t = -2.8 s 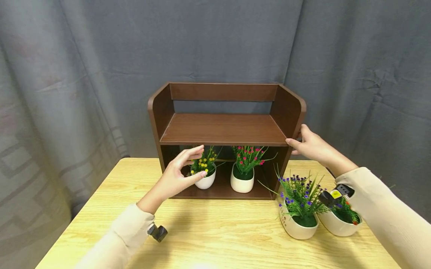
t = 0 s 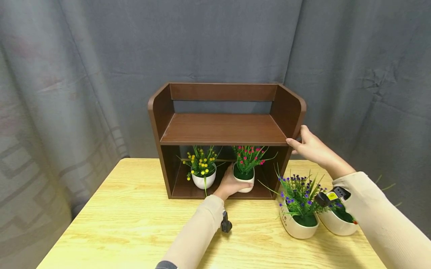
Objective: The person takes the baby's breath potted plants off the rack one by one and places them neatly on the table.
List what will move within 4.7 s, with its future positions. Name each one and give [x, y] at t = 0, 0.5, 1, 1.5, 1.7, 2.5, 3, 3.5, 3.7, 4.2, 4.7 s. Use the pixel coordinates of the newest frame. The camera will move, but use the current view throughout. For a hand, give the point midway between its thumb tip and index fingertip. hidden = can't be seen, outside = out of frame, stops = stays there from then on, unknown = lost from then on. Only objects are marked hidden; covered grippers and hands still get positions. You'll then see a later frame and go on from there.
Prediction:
pink-flowered plant in white pot: [244, 173] [244, 173] [243, 175] [245, 180] [246, 183] [248, 195] [249, 201] stops
left hand: [247, 174] [246, 174] [246, 177] [247, 185] [247, 189] [249, 201] [249, 207] [248, 209] [248, 209] [248, 208] [238, 200]

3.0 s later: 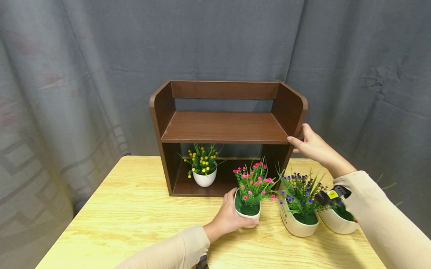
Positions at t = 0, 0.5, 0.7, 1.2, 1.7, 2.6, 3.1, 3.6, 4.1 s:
left hand: [249, 205] [248, 207] [249, 207] [249, 206] [239, 198] [208, 191] [198, 184] [200, 176] [203, 171]

